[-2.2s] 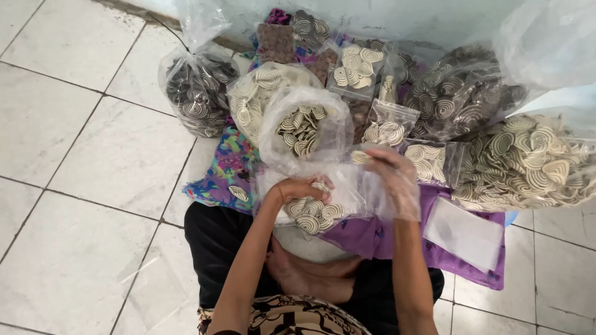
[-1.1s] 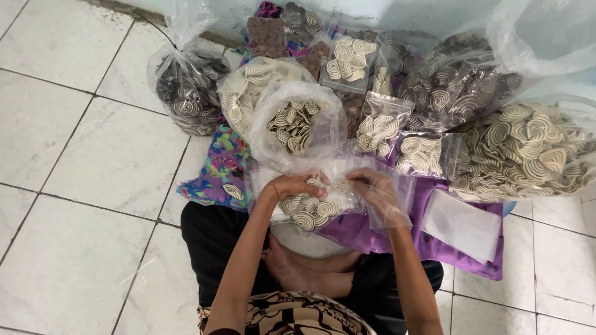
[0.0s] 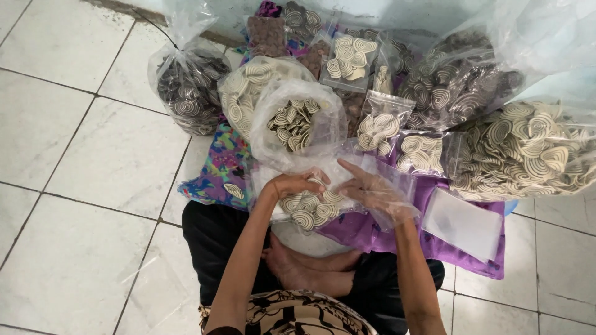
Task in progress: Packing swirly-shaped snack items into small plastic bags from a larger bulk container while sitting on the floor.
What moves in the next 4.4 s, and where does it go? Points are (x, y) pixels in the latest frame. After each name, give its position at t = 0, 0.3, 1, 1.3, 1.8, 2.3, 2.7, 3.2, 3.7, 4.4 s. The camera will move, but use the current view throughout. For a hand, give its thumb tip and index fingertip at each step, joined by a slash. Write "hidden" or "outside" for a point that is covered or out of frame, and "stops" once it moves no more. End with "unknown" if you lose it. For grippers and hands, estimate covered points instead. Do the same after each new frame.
swirl snack piece: hidden hidden hidden hidden hidden hidden hidden (338, 139) (353, 178) (343, 192)
left hand: (342, 190)/(327, 175) (316, 189)/(317, 181) (339, 192)/(329, 176) (327, 191)/(318, 177) (332, 192)/(333, 181) (328, 194)/(329, 175) (324, 193)/(328, 178) (326, 195)/(328, 184) (327, 194)/(330, 186) (322, 190)/(320, 174)
right hand: (345, 192)/(336, 161) (336, 198)/(325, 166) (342, 199)/(334, 162) (337, 197)/(326, 163) (331, 149)/(322, 139) (302, 115)/(303, 116) (305, 118)/(301, 118) (344, 142)/(347, 126) (359, 180)/(358, 168) (356, 194)/(346, 184)

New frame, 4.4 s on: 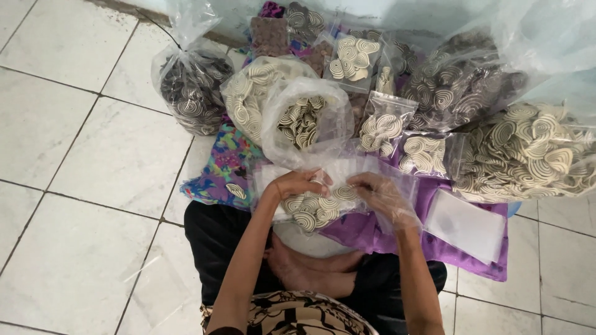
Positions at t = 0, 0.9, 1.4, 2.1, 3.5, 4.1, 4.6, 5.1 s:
swirl snack piece: hidden hidden hidden hidden (305, 126) (357, 175) (342, 182) (335, 182)
left hand: (324, 190)/(322, 174) (320, 194)/(323, 172) (327, 195)/(332, 182) (328, 193)/(331, 182) (321, 187)/(322, 171) (327, 192)/(330, 182) (319, 188)/(321, 180) (320, 187)/(323, 179)
right hand: (358, 194)/(348, 184) (353, 187)/(342, 172) (354, 191)/(344, 173) (351, 191)/(340, 167) (312, 126)/(307, 121) (362, 176)/(363, 175) (349, 181)/(349, 178) (350, 177)/(343, 169)

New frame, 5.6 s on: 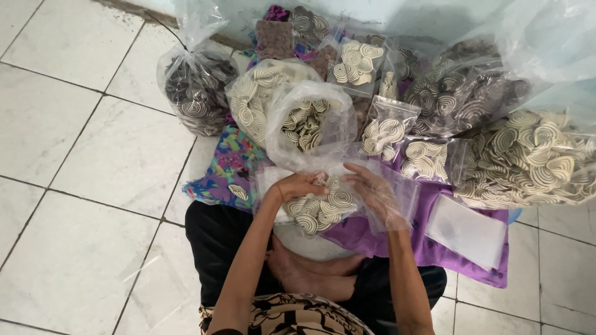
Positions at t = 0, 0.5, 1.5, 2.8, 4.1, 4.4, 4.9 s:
right hand: (353, 184)/(341, 162) (350, 177)/(343, 159) (337, 183)/(332, 160) (341, 190)/(337, 187) (328, 176)/(330, 172) (331, 176)/(332, 174) (346, 190)/(342, 188)

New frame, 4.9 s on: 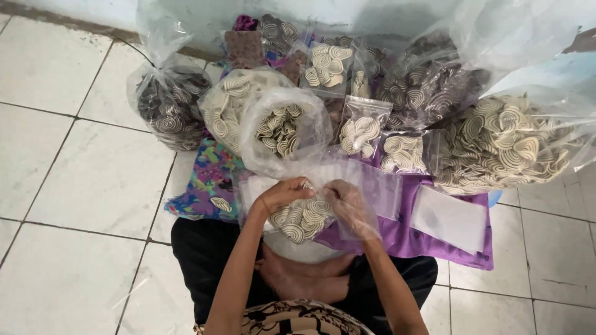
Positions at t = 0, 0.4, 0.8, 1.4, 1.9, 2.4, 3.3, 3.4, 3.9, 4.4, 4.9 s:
small clear zip bag of swirl snacks: (301, 214) (307, 218) (326, 211) (333, 211) (343, 209) (346, 204) (348, 203) (348, 203) (347, 205) (340, 201) (349, 206)
left hand: (316, 194)/(315, 191) (321, 196)/(319, 196) (345, 189)/(348, 183) (350, 191)/(350, 187) (354, 191)/(354, 185) (356, 184)/(356, 183) (357, 182)/(357, 179) (361, 183)/(362, 180) (358, 179)/(359, 183) (343, 176)/(344, 178) (354, 187)/(354, 190)
right hand: (325, 193)/(321, 190) (336, 198)/(333, 195) (349, 199)/(348, 195) (354, 195)/(354, 194) (352, 188)/(351, 186) (367, 185)/(362, 183) (359, 183)/(358, 182) (357, 182)/(356, 183) (357, 187)/(354, 186) (365, 194)/(363, 196) (369, 194)/(365, 191)

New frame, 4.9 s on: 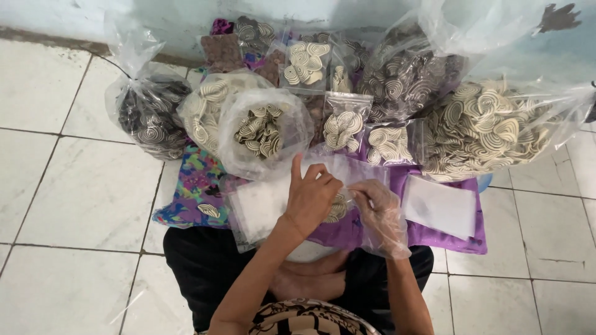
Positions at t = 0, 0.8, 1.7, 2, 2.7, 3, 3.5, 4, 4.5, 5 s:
small clear zip bag of swirl snacks: (333, 204) (343, 207) (347, 206) (348, 214) (352, 209) (350, 219) (352, 220) (346, 214) (349, 207) (340, 214)
left hand: (338, 183)/(338, 186) (342, 184)/(341, 187) (342, 185)/(339, 187) (352, 189)/(346, 190) (351, 189)/(350, 191) (353, 190)/(352, 191) (358, 190)/(350, 188) (355, 189)/(357, 188) (356, 187)/(351, 193) (343, 181)/(346, 197)
right hand: (352, 190)/(348, 187) (360, 189)/(356, 189) (364, 189)/(360, 186) (347, 186)/(342, 186) (363, 188)/(360, 192) (352, 194)/(348, 189) (363, 188)/(359, 191) (361, 196)/(362, 191) (356, 191)/(354, 193) (350, 195)/(345, 199)

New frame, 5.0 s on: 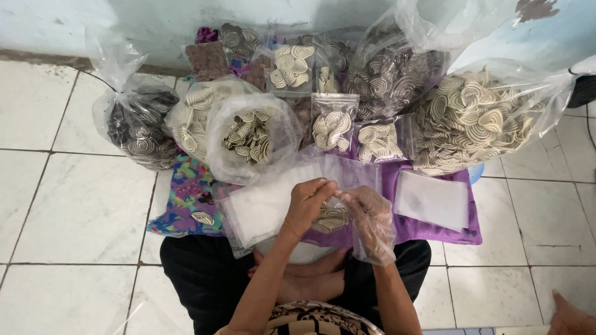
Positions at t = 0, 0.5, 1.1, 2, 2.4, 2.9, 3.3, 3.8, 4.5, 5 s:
small clear zip bag of swirl snacks: (332, 214) (327, 208) (335, 199) (330, 154) (328, 142) (322, 118) (328, 95) (321, 51) (300, 60) (281, 63)
left hand: (333, 181)/(337, 196) (334, 182)/(337, 186) (329, 202)/(324, 183) (320, 178)/(317, 172) (315, 170)/(310, 162) (320, 147)/(306, 135) (319, 112)/(307, 93) (305, 74)/(308, 57) (279, 60)/(276, 59) (289, 84)/(296, 89)
right hand: (339, 195)/(335, 199) (334, 195)/(333, 197) (364, 187)/(360, 196) (346, 184)/(348, 173) (336, 176)/(336, 170) (338, 175)/(335, 169) stops

